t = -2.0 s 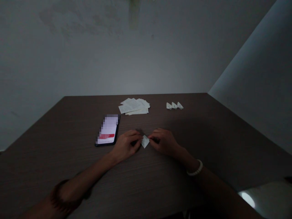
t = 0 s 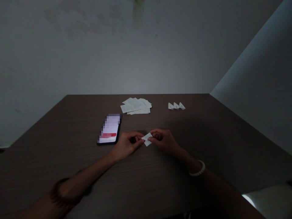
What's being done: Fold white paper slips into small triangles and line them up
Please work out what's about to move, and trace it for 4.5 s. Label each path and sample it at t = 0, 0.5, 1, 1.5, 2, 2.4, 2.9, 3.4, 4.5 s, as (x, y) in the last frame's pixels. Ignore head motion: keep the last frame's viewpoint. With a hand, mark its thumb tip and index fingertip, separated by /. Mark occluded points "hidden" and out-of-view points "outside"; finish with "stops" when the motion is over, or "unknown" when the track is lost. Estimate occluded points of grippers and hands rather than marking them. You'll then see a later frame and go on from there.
left hand: (144, 140)/(145, 139) (145, 141)/(146, 142) (145, 142)/(145, 146) (146, 142)/(147, 140) (144, 140)/(146, 141) (143, 139)/(145, 142) (144, 138)/(145, 142) (144, 139)/(146, 142) (147, 149)/(149, 142)
right hand: (149, 139)/(148, 136) (149, 139)/(148, 138) (149, 139)/(149, 141) (149, 138)/(148, 136) (147, 140)/(146, 137) (147, 142)/(147, 138) (149, 148)/(148, 148) (151, 142)/(149, 139) (151, 146)/(148, 140)

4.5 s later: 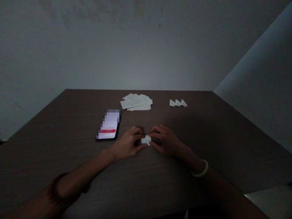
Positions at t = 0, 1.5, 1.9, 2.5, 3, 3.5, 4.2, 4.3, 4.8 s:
left hand: (147, 146)/(149, 139) (145, 141)/(142, 143) (143, 142)/(145, 143) (141, 144)/(145, 145) (142, 143)/(147, 143) (142, 145)/(144, 146) (146, 145)/(144, 148) (148, 143)/(144, 147) (148, 145)/(150, 148)
right hand: (151, 143)/(148, 137) (150, 140)/(151, 140) (151, 143)/(152, 142) (156, 141)/(152, 143) (157, 142)/(151, 143) (155, 144)/(153, 144) (151, 146)/(153, 146) (151, 146)/(153, 146) (158, 146)/(154, 146)

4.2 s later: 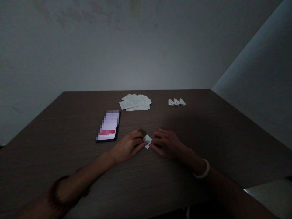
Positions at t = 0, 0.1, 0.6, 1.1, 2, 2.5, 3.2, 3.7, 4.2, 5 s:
left hand: (146, 144)/(144, 148) (148, 143)/(144, 147) (148, 145)/(150, 147) (148, 149)/(150, 147) (147, 144)/(150, 146) (144, 144)/(147, 145) (144, 146)/(144, 146) (143, 145)/(141, 148) (144, 144)/(141, 146) (143, 140)/(145, 140)
right hand: (151, 145)/(153, 145) (151, 145)/(153, 145) (158, 145)/(154, 145) (157, 145)/(154, 145) (154, 143)/(156, 145) (153, 141)/(151, 141) (153, 140)/(151, 141) (153, 140)/(155, 141) (152, 141)/(155, 139) (153, 139)/(153, 138)

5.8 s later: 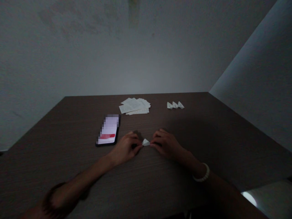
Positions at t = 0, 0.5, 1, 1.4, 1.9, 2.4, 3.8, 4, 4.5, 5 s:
right hand: (151, 145)/(151, 145) (151, 144)/(152, 143) (153, 146)/(154, 145) (153, 145)/(154, 146) (152, 144)/(154, 145) (150, 144)/(152, 143) (149, 144)/(150, 144) (148, 144)/(148, 144) (149, 143)/(148, 139) (148, 143)/(148, 143)

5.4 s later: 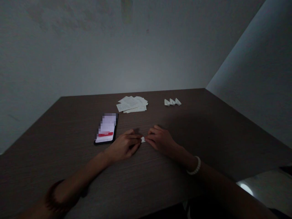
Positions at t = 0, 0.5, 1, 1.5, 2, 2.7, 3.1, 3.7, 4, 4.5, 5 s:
left hand: (141, 144)/(145, 145) (141, 142)/(143, 145) (142, 141)/(142, 145) (141, 141)/(143, 141) (140, 138)/(141, 139) (140, 138)/(142, 139) (135, 144)/(141, 144) (133, 140)/(139, 142) (132, 140)/(136, 142) (138, 141)/(140, 140) (139, 140)/(140, 143)
right hand: (146, 139)/(147, 141) (150, 142)/(145, 144) (154, 141)/(150, 143) (153, 143)/(151, 144) (152, 146)/(148, 144) (147, 145)/(144, 146) (147, 146)/(144, 146) (147, 146)/(143, 146) (147, 146)/(143, 145) (147, 142)/(144, 139) (144, 139)/(146, 138)

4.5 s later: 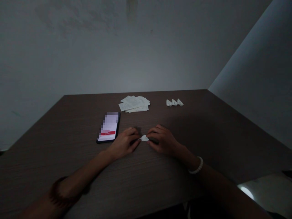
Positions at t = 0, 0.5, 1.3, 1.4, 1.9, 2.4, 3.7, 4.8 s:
small folded white paper slip: (145, 139) (145, 135) (145, 137) (145, 137) (144, 136) (143, 136) (144, 132) (146, 137)
left hand: (140, 140)/(142, 140) (142, 140)/(142, 143) (144, 141)/(147, 132) (144, 141)/(147, 135) (143, 140)/(146, 134) (143, 140)/(146, 133) (141, 135)/(146, 131) (144, 137)/(145, 136)
right hand: (149, 142)/(146, 138) (146, 138)/(148, 137) (147, 138)/(145, 136) (146, 138)/(145, 136) (146, 138)/(144, 135) (146, 137)/(143, 134) (149, 135)/(144, 132) (146, 136)/(146, 132)

